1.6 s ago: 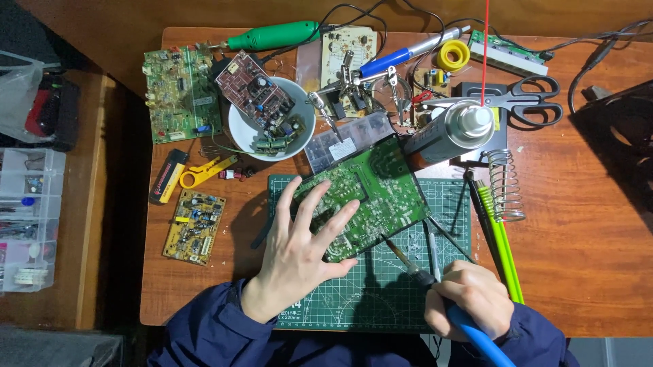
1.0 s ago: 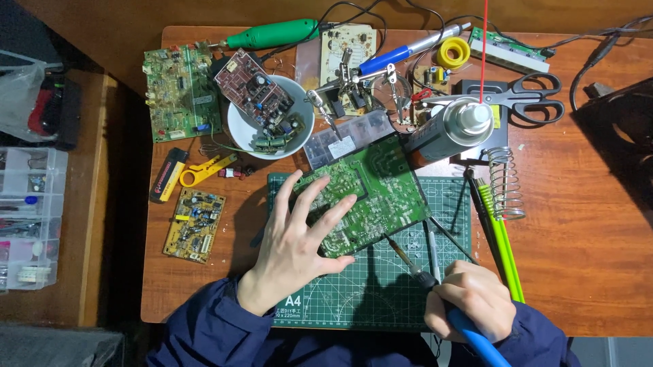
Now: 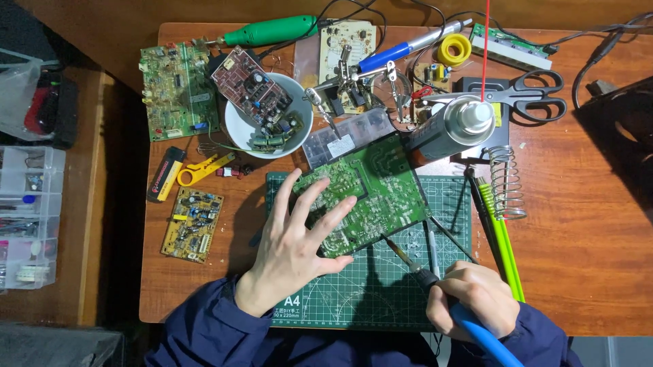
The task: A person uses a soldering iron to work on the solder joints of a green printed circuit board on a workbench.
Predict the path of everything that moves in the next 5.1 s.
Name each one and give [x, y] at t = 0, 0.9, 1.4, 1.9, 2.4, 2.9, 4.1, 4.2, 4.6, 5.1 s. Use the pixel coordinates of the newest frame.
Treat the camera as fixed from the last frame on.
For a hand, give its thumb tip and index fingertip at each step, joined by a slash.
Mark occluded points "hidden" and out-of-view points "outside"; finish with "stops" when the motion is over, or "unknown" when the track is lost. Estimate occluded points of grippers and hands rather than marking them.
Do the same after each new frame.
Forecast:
blue-handled soldering iron: [452, 303] [457, 300] [458, 300] [452, 304] [444, 305] [446, 306] [454, 303] [454, 303] [456, 303] [482, 311]
right hand: [432, 282]/[437, 286] [440, 278]/[448, 287] [440, 277]/[445, 283] [430, 285]/[436, 286] [422, 285]/[430, 291] [424, 288]/[434, 293] [434, 279]/[438, 283] [435, 279]/[441, 286] [435, 280]/[442, 286] [464, 289]/[471, 300]

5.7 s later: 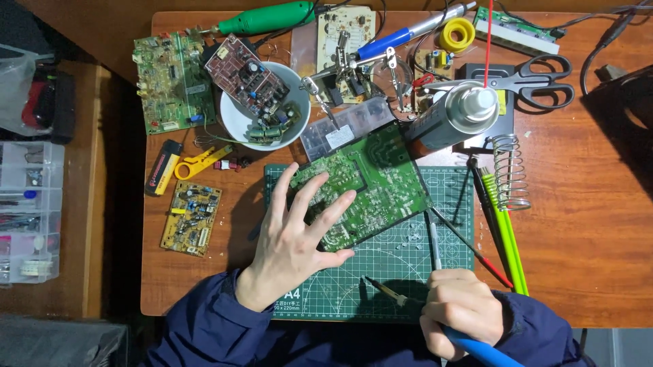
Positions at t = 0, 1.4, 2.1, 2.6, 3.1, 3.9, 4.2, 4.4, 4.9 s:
blue-handled soldering iron: [444, 325] [442, 322] [457, 318] [445, 321] [447, 323] [444, 321] [445, 321] [468, 309] [465, 295]
right hand: [423, 310]/[429, 319] [422, 310]/[427, 321] [441, 317]/[442, 312] [424, 306]/[427, 316] [425, 305]/[430, 313] [423, 303]/[429, 315] [425, 308]/[428, 312] [455, 301]/[458, 301] [446, 276]/[449, 280]

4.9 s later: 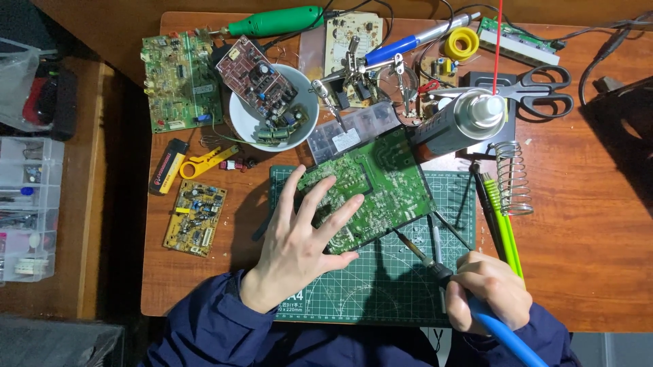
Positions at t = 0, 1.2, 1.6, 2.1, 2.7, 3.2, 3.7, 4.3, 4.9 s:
blue-handled soldering iron: [469, 298] [442, 302] [434, 302] [430, 303] [424, 302] [419, 304] [445, 303] [446, 302] [451, 300]
right hand: [451, 279]/[453, 283] [429, 287]/[433, 292] [420, 295]/[425, 297] [420, 300]/[421, 302] [405, 303]/[417, 308] [396, 308]/[417, 316] [432, 298]/[441, 298] [429, 290]/[436, 291] [437, 287]/[446, 290]

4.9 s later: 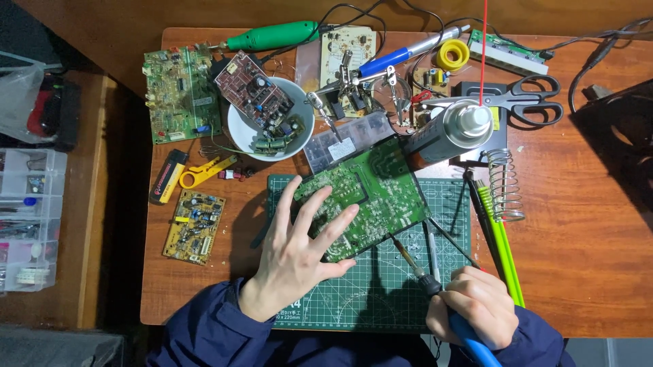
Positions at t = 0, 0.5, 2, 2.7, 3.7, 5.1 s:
blue-handled soldering iron: [445, 305] [451, 305] [457, 306] [457, 307] [459, 305] [466, 305]
right hand: [431, 292]/[439, 295] [433, 289]/[441, 290] [440, 287]/[447, 291] [440, 285]/[448, 291] [441, 283]/[448, 289] [447, 284]/[453, 288]

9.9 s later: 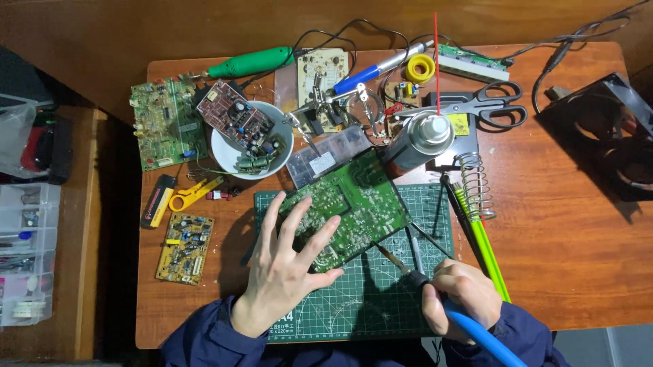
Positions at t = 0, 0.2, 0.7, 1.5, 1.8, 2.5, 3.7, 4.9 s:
blue-handled soldering iron: [448, 308] [446, 305] [443, 308] [439, 308] [435, 305] [434, 305] stops
right hand: [425, 284]/[433, 292] [429, 286]/[435, 290] [420, 287]/[429, 293] [428, 297]/[436, 302] [423, 291]/[428, 296] [420, 288]/[426, 293] [417, 291]/[423, 293] [413, 292]/[418, 296]

